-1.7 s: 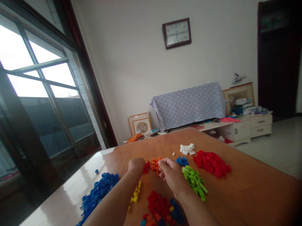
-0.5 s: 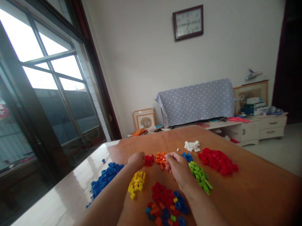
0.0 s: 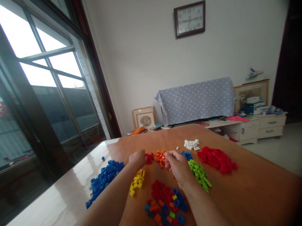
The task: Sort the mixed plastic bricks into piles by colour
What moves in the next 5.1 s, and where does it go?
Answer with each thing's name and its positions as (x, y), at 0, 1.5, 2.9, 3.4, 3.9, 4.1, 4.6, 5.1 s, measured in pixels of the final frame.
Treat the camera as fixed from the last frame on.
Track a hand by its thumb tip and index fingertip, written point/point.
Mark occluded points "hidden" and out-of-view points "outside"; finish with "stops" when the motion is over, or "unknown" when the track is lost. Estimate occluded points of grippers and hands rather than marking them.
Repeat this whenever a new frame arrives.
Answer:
long orange brick: (154, 208) (154, 208) (154, 208) (154, 208) (153, 199) (154, 194) hidden hidden
left hand: (147, 157)/(144, 157) (144, 194)/(151, 189) (143, 196)/(150, 186) (145, 201)/(149, 200) (156, 208)/(156, 200) (154, 200)/(157, 199) (148, 185)/(151, 184) (147, 184)/(153, 184)
right hand: (166, 153)/(165, 159) (169, 173)/(166, 175) (171, 187)/(169, 187) (170, 190)/(168, 190) (166, 201)/(167, 203) (164, 206)/(168, 206) (163, 201)/(166, 202) (163, 205)/(165, 203)

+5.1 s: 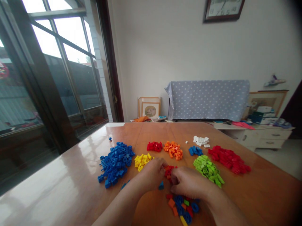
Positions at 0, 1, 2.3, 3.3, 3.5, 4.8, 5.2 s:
orange brick: hidden (178, 154) (174, 156) (169, 154) hidden hidden hidden
left hand: (162, 170)/(166, 170) (159, 164)/(163, 161) (161, 163)/(164, 160) (164, 164)/(164, 155) (164, 162)/(164, 155) (161, 169)/(166, 166) (161, 171)/(166, 168)
right hand: (176, 191)/(177, 189) (180, 157)/(178, 157) (176, 154)/(178, 158) (170, 153)/(170, 155) (177, 153)/(176, 151) (179, 158)/(178, 160) (179, 164)/(175, 163)

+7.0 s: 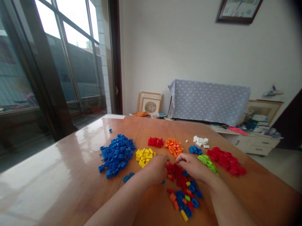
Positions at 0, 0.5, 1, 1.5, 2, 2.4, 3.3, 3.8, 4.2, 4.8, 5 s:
small red brick: hidden (174, 164) (177, 162) (175, 160) (172, 158) (170, 158) (156, 145) (151, 141) (151, 139) hidden hidden
left hand: (163, 170)/(170, 163) (164, 170)/(168, 169) (164, 170)/(167, 168) (166, 164)/(171, 160) (171, 162)/(171, 156) (172, 162)/(171, 153) (137, 135)/(135, 135) stops
right hand: (180, 164)/(177, 165) (176, 167)/(173, 166) (179, 167)/(176, 163) (177, 166)/(175, 160) (176, 162)/(173, 156) (172, 161)/(172, 159) unknown

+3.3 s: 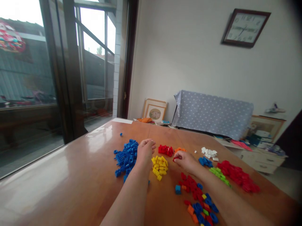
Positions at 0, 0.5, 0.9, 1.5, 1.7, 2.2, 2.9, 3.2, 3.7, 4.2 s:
small red brick: (169, 153) (163, 148) (163, 146) hidden hidden hidden hidden hidden hidden hidden

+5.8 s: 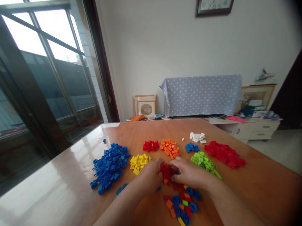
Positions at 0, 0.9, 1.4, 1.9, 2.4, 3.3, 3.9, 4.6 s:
blue ring brick: hidden (184, 178) (184, 178) (170, 165) (115, 148) hidden hidden hidden
blue ring brick: hidden hidden hidden (178, 177) (178, 177) (178, 176) (169, 166) (118, 148)
left hand: (159, 174)/(167, 167) outside/(189, 168) (193, 219)/(180, 166) (171, 173)/(175, 167) (121, 146)/(120, 145) (150, 155)/(152, 153) (171, 174)/(169, 163) (122, 147)/(122, 147)
right hand: (174, 178)/(172, 174) (185, 170)/(185, 171) (189, 178)/(186, 175) (171, 165)/(173, 165) (179, 152)/(178, 154) (179, 177)/(180, 175) (169, 163)/(173, 165) (175, 153)/(175, 156)

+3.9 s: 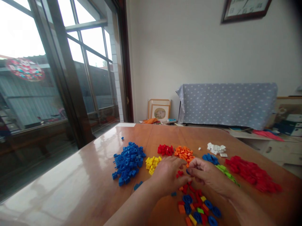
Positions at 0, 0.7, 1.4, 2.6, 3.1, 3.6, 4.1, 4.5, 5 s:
teal square brick: (174, 193) (174, 193) (174, 193) (176, 184) hidden hidden hidden hidden hidden
blue ring brick: (188, 171) (138, 146) hidden hidden hidden hidden hidden hidden hidden
left hand: (190, 180)/(188, 169) (142, 145)/(141, 145) (147, 143)/(146, 141) (179, 191)/(178, 183) (175, 170)/(177, 171) unknown
right hand: (188, 169)/(191, 172) (194, 160)/(193, 163) (206, 198)/(206, 191) (197, 181)/(198, 182) (197, 179)/(196, 178) (197, 175)/(196, 175) (197, 175)/(196, 175) (196, 172)/(195, 173) (195, 173)/(194, 173)

